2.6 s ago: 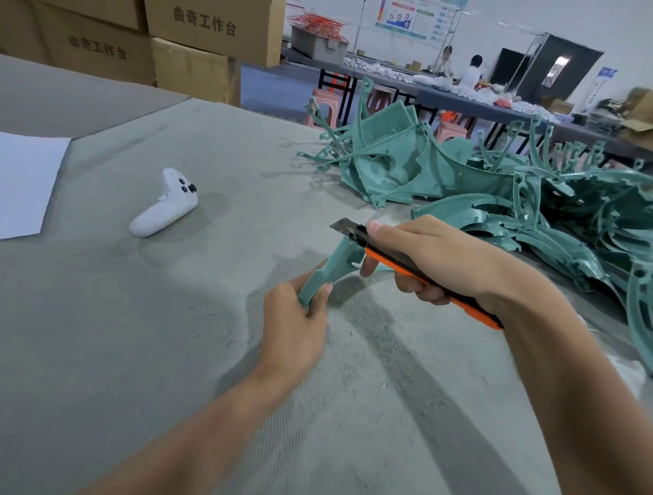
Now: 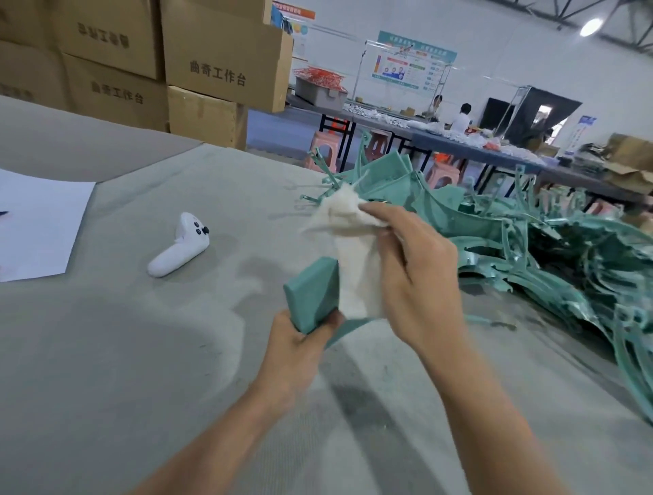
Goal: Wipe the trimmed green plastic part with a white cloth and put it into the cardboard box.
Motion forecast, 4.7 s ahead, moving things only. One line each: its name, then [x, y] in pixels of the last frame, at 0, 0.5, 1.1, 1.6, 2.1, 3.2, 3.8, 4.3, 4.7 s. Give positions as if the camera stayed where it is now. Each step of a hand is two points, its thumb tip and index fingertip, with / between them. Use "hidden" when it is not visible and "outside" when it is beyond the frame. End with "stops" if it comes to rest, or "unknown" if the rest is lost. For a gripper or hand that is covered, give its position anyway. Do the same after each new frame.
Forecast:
green plastic part with long curved arm: [318, 291] [306, 320] [366, 319] [344, 298] [326, 302] [317, 278] [330, 293] [315, 286] [307, 287]
white cloth: [352, 250] [279, 297] [351, 252] [371, 271] [349, 303] [330, 360] [377, 272] [409, 298] [396, 344]
left hand: [339, 314]/[347, 314] [326, 312]/[328, 303] [360, 326]/[349, 355] [355, 316]/[356, 309] [348, 321]/[348, 323] [330, 311]/[330, 299] [335, 308]/[329, 285] [326, 300]/[324, 279] [309, 297]/[307, 282]
right hand: [385, 232]/[363, 206] [329, 259]/[304, 257] [406, 211]/[375, 204] [374, 239]/[369, 231] [349, 266]/[336, 262] [367, 311]/[336, 295] [397, 287]/[385, 253] [368, 283]/[386, 317] [422, 345]/[408, 349]

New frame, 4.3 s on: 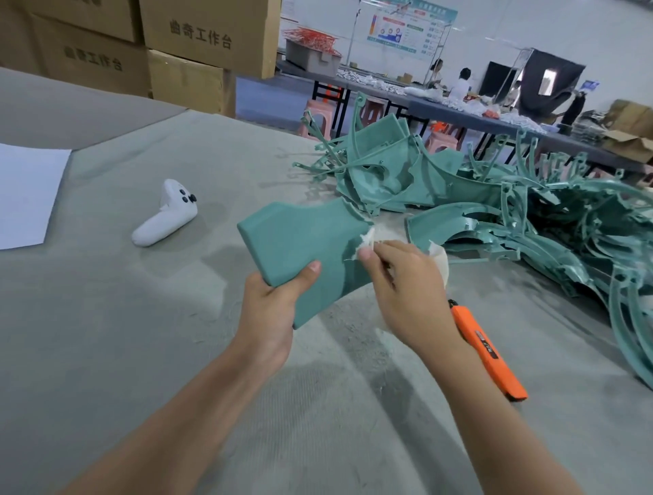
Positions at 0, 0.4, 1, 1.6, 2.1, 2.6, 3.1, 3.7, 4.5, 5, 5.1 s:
green plastic part with long curved arm: [309, 250] [301, 252] [299, 255] [299, 255] [293, 256] [309, 260] [273, 211] [279, 243] [299, 224] [328, 241] [325, 239]
white cloth: [408, 255] [393, 307] [354, 282] [381, 290] [413, 301] [379, 209] [270, 279] [328, 234] [284, 268] [439, 227] [416, 227]
left hand: [321, 264]/[319, 243] [304, 263]/[301, 247] [303, 262]/[299, 249] [299, 260]/[296, 244] [293, 253]/[290, 244] [309, 264]/[306, 256] [271, 273]/[311, 269] [310, 255]/[330, 245] [266, 209]/[319, 226] [300, 237]/[313, 216] [299, 237]/[312, 215]
right hand: [364, 247]/[384, 280] [420, 309]/[406, 313] [339, 292]/[345, 238] [444, 278]/[410, 267] [424, 273]/[391, 261] [403, 174]/[399, 163] [297, 242]/[286, 246] [357, 203]/[368, 184] [324, 275]/[289, 231] [458, 186]/[441, 191] [434, 183]/[409, 184]

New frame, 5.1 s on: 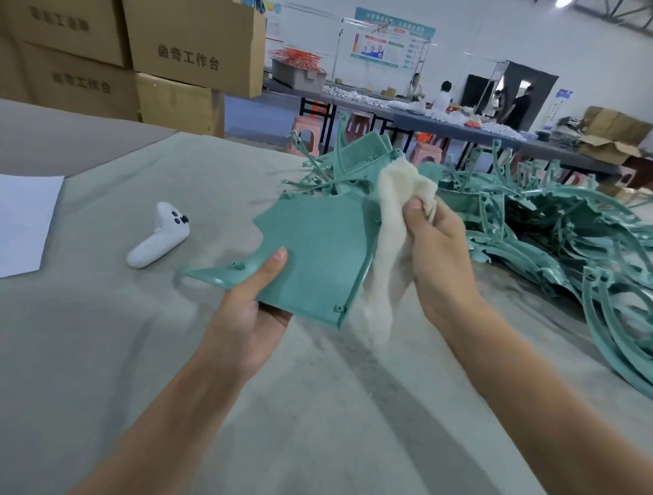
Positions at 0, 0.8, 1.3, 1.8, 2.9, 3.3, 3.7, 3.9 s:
green plastic part with long curved arm: [311, 255] [291, 240] [320, 248] [342, 286] [385, 256] [383, 254] [414, 237] [386, 218]
white cloth: [396, 240] [360, 296] [386, 273] [408, 295] [451, 357] [506, 231] [363, 212] [330, 243]
left hand: [286, 254]/[298, 233] [281, 247]/[279, 225] [310, 265]/[313, 239] [334, 293]/[347, 270] [312, 263]/[321, 256] [335, 290]/[350, 287] [333, 285]/[331, 312] [311, 277]/[317, 295]
right hand: [409, 199]/[387, 201] [388, 275]/[364, 278] [416, 236]/[397, 242] [395, 210]/[387, 237] [421, 268]/[414, 295] [500, 235]/[567, 193] [371, 256]/[364, 182] [338, 265]/[291, 233]

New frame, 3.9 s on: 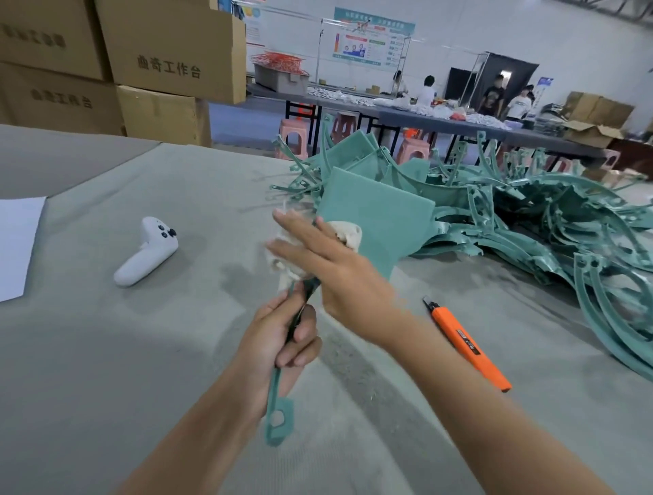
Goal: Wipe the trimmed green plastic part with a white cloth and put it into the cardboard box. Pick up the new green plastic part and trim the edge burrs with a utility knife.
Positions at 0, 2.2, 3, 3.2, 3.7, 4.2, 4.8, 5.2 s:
white cloth: [316, 250] hidden hidden [482, 356] [511, 344] stops
green plastic part with long curved arm: [422, 226] [422, 226] [422, 226] [422, 226] [411, 213] [417, 222] [352, 231] [319, 283]

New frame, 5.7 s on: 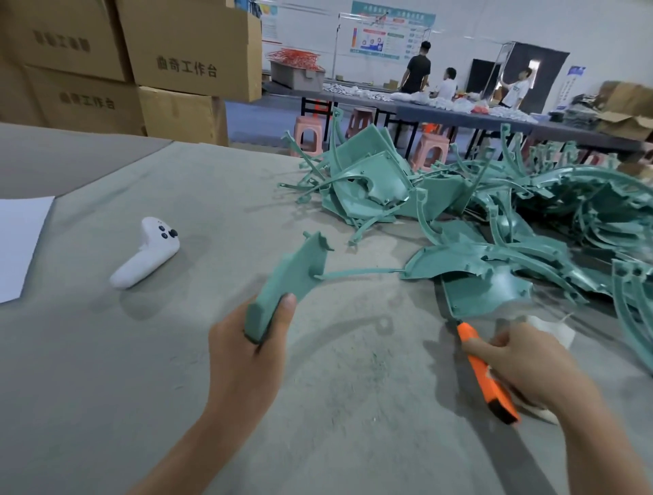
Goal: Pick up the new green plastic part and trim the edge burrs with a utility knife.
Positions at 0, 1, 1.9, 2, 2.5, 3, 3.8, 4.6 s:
orange utility knife: [487, 373] [446, 331] [438, 343] [435, 342] [412, 311] [362, 345] [370, 332] [381, 327]
green plastic part with long curved arm: [291, 281] [328, 324] [287, 293] [287, 295] [281, 284] [309, 292] [318, 303] [321, 307]
left hand: [290, 295]/[279, 323] [302, 304]/[297, 285] [291, 292]/[289, 308] [290, 293]/[287, 313] [281, 291]/[286, 317] [291, 318]/[294, 314] [303, 338]/[310, 302] [313, 323]/[308, 326]
right hand: [466, 345]/[506, 381] [412, 298]/[423, 327] [403, 311]/[428, 309] [405, 309]/[427, 307] [406, 299]/[390, 285] [347, 345]/[340, 336] [349, 332]/[347, 328] [363, 326]/[358, 330]

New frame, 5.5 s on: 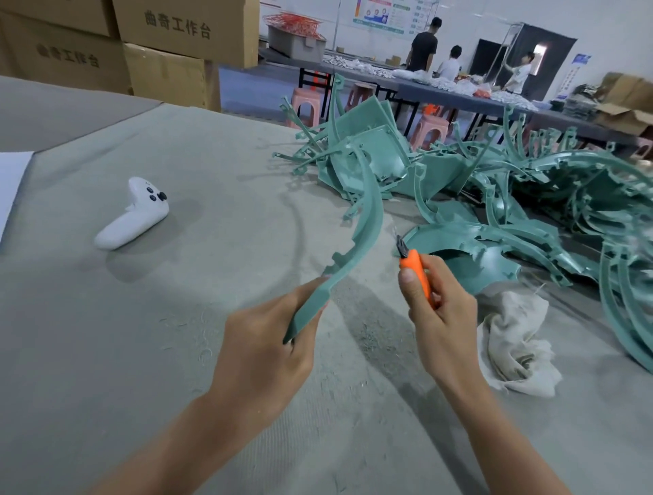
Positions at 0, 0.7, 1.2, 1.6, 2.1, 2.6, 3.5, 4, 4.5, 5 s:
orange utility knife: [416, 276] [373, 301] [372, 319] [377, 307] [367, 309] [383, 286] [426, 299] [445, 301] [403, 271] [394, 289]
green plastic part with long curved arm: [332, 278] [314, 268] [314, 262] [316, 260] [312, 264] [322, 267] [350, 291] [335, 270] [331, 262] [328, 270]
left hand: [320, 295]/[305, 299] [307, 288]/[292, 281] [278, 302]/[302, 254] [265, 298]/[296, 244] [287, 295]/[301, 255] [292, 307]/[311, 269] [325, 317]/[345, 287] [301, 304]/[327, 266] [292, 304]/[315, 263] [305, 293]/[302, 302]
right hand: [405, 265]/[399, 276] [355, 297]/[350, 298] [360, 312]/[352, 307] [363, 303]/[358, 294] [351, 306]/[348, 304] [370, 279]/[364, 280] [373, 291]/[378, 293] [413, 274]/[412, 276] [401, 268]/[381, 302] [376, 283]/[395, 317]

